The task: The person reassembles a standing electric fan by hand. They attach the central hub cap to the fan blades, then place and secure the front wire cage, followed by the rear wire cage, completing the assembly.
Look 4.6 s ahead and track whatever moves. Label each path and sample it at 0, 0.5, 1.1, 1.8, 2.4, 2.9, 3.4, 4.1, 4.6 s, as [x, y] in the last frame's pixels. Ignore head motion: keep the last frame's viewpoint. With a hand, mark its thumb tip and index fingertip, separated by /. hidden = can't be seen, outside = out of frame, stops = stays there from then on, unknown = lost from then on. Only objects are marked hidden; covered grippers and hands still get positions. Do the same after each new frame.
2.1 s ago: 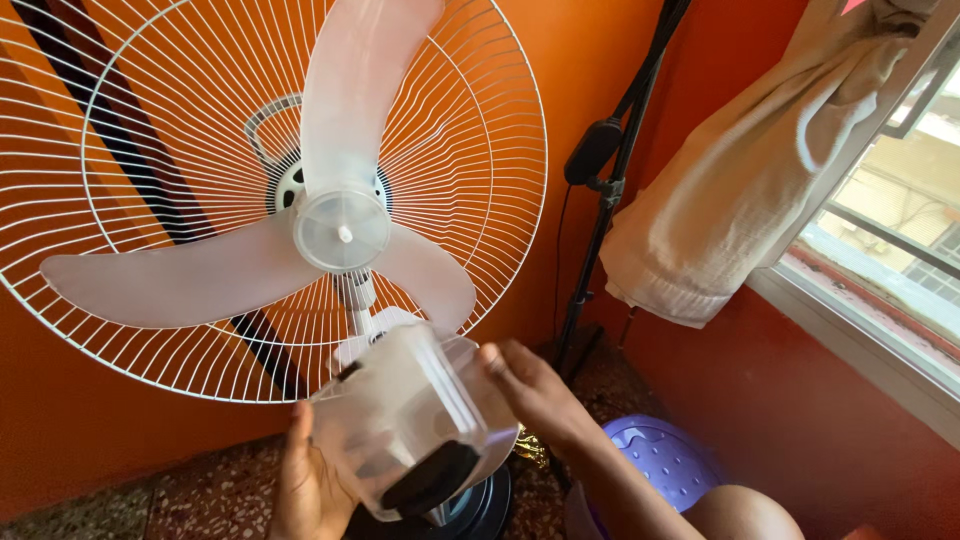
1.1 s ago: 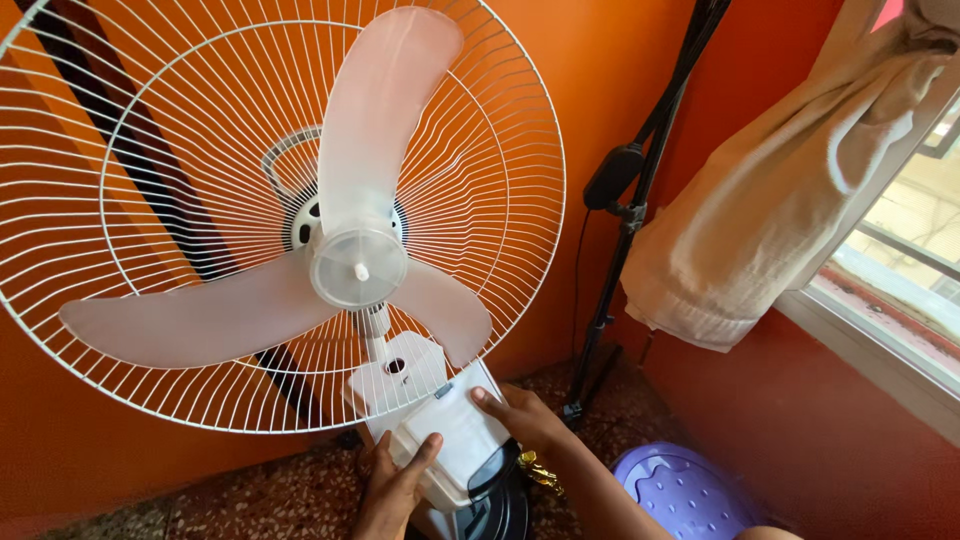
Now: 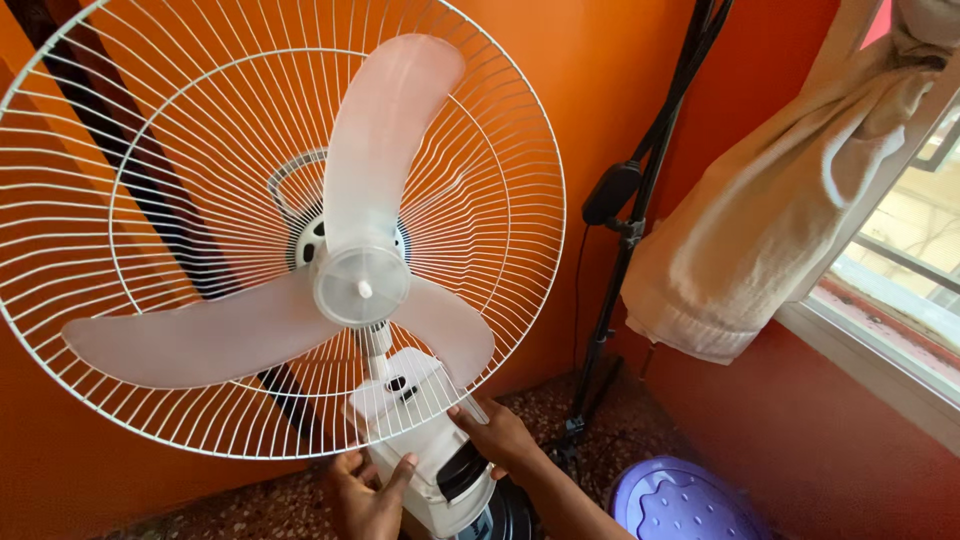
clear plastic container with black handle: [435, 459] [435, 460] [426, 467] [408, 485] [405, 505] stops
translucent three-blade fan propeller: [362, 285] [362, 285] [362, 285] [362, 285] [362, 285] [362, 285] [333, 306] [333, 306] [351, 307]
standing fan with white rear wire cage: [322, 240] [322, 240] [322, 240] [322, 240] [288, 258] [294, 253] [307, 257] stops
left hand: [410, 460]/[358, 454] [414, 452]/[368, 445] [412, 453]/[380, 439] [387, 449]/[373, 436] [323, 438]/[323, 434] [353, 419]/[370, 439] [323, 344]/[266, 274] [312, 330]/[306, 310] [232, 79]/outside
right hand: [450, 405]/[467, 403] [450, 407]/[467, 385] [439, 416]/[459, 391] [418, 433]/[460, 402] [456, 380]/[477, 407] [469, 349]/[468, 367] [422, 331]/[467, 259] [366, 351]/[386, 274] [414, 364]/[326, 288]

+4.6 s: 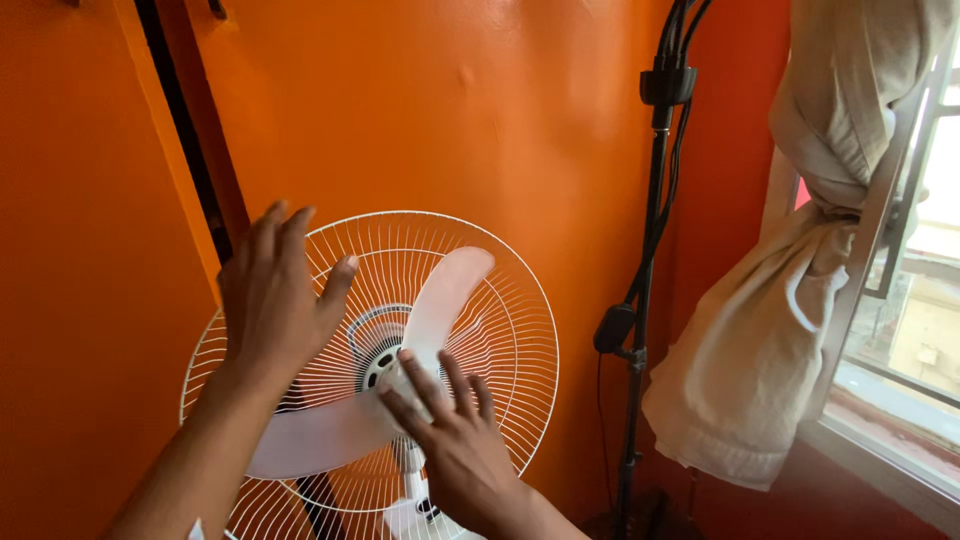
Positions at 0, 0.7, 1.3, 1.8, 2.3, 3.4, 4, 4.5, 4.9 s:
left hand: [350, 265]/[302, 222] [331, 202]/[303, 223] [357, 241]/[286, 228] [425, 313]/[342, 250] [580, 309]/[564, 295] outside outside outside outside
right hand: [450, 447]/[389, 388] [387, 443]/[413, 427] [403, 471]/[454, 385] [445, 467]/[482, 366] [641, 419]/[716, 328] outside outside outside outside

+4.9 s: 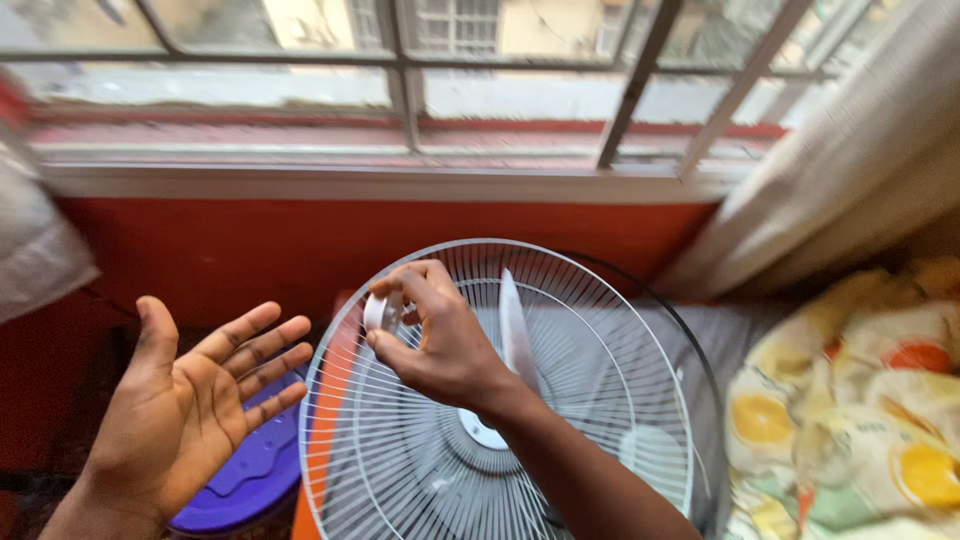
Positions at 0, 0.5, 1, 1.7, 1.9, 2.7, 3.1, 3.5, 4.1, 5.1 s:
white plastic hub cap: [382, 312] outside hidden hidden hidden hidden hidden hidden hidden hidden
left hand: [141, 297]/[277, 315] outside unknown
right hand: [372, 337]/[376, 293] outside unknown

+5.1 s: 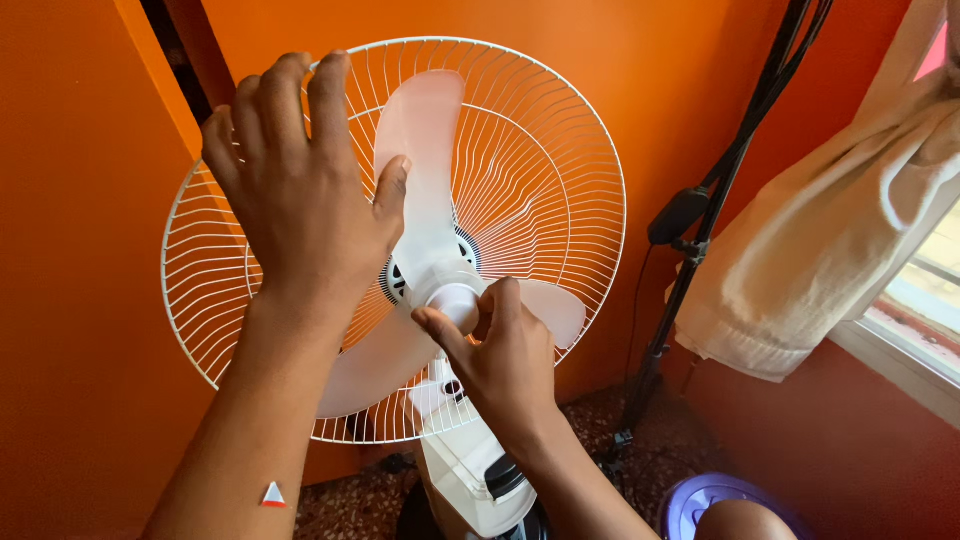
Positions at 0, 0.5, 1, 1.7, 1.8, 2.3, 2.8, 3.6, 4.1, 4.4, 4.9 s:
left hand: [396, 168]/[330, 72] [423, 262]/[376, 211] [451, 305]/[381, 217] [428, 295]/[387, 236] [427, 292]/[385, 242] [458, 319]/[425, 268] [457, 306]/[422, 287] [460, 325]/[428, 278] [455, 336]/[429, 274] [434, 320]/[423, 280] [420, 303]/[438, 277]
right hand: [417, 317]/[483, 316] [437, 295]/[468, 332] [455, 297]/[474, 300] [428, 318]/[480, 307] [427, 313]/[480, 310] [466, 279]/[468, 349] [453, 332]/[448, 290] [450, 287]/[477, 336] [440, 323]/[457, 283] [452, 324]/[454, 293] [447, 332]/[447, 288]

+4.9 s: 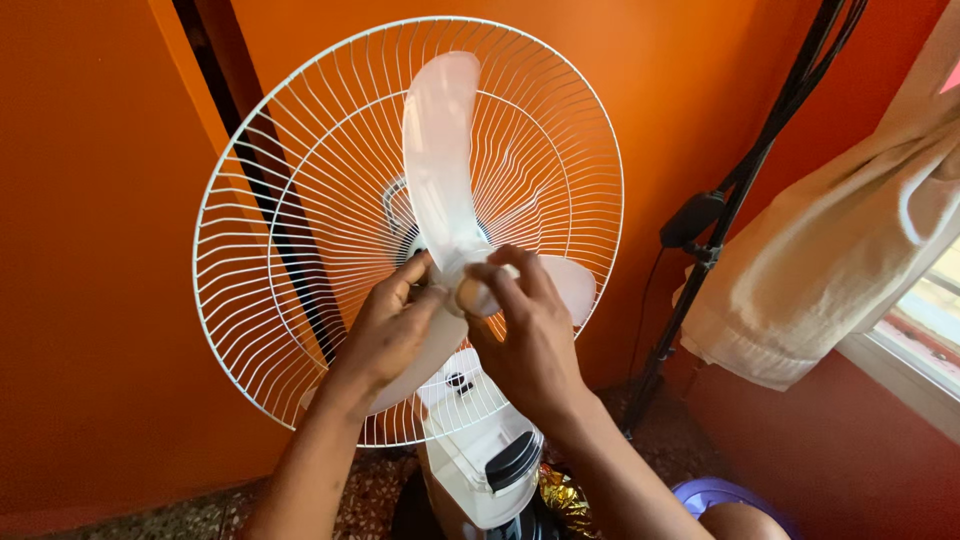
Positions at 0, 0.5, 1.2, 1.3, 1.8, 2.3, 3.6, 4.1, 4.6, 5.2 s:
left hand: [441, 286]/[459, 262] [457, 285]/[464, 295] [454, 282]/[456, 266] [450, 281]/[453, 272] [449, 272]/[449, 260] [453, 272]/[448, 271] [467, 279]/[458, 262] [479, 291]/[443, 259] [480, 299]/[440, 263] [457, 295]/[414, 256]
right hand: [468, 317]/[472, 273] [473, 317]/[510, 267] [459, 317]/[497, 259] [465, 320]/[485, 264] [489, 298]/[508, 288] [473, 309]/[503, 275] [474, 315]/[479, 264] [464, 320]/[490, 270] [473, 311]/[461, 264] [479, 311]/[447, 275]

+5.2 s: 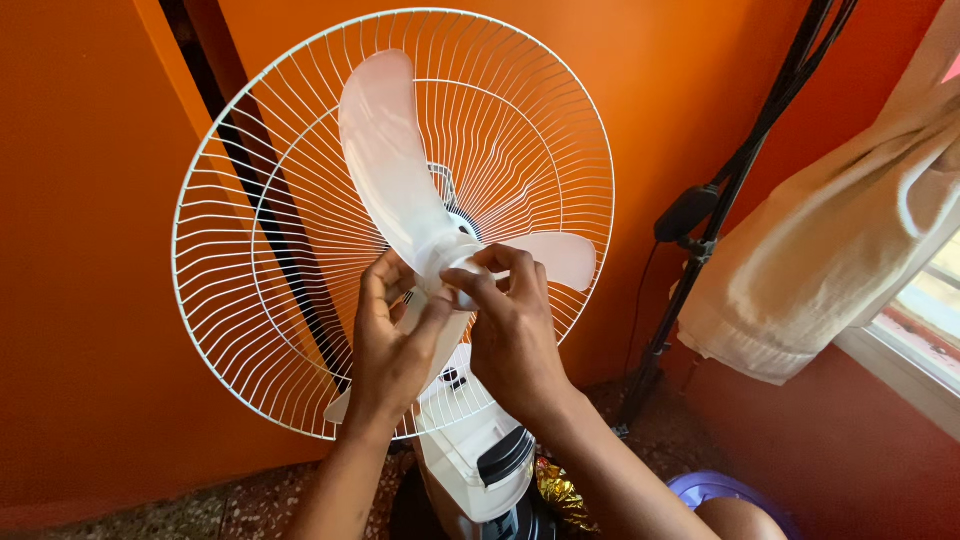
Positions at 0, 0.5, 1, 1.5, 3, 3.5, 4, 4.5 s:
translucent three-blade fan propeller: [451, 266] [451, 269] [455, 270] [458, 278] [464, 272] stops
left hand: [458, 291]/[415, 251] [432, 288]/[436, 259] [457, 339]/[452, 333] [448, 260]/[436, 223] [450, 260]/[467, 254] stops
right hand: [480, 308]/[448, 271] [459, 317]/[469, 270] [459, 310]/[455, 282] [469, 318]/[457, 278] [483, 312]/[463, 275] [474, 310]/[458, 282] [473, 310]/[474, 267] [465, 305]/[494, 281]

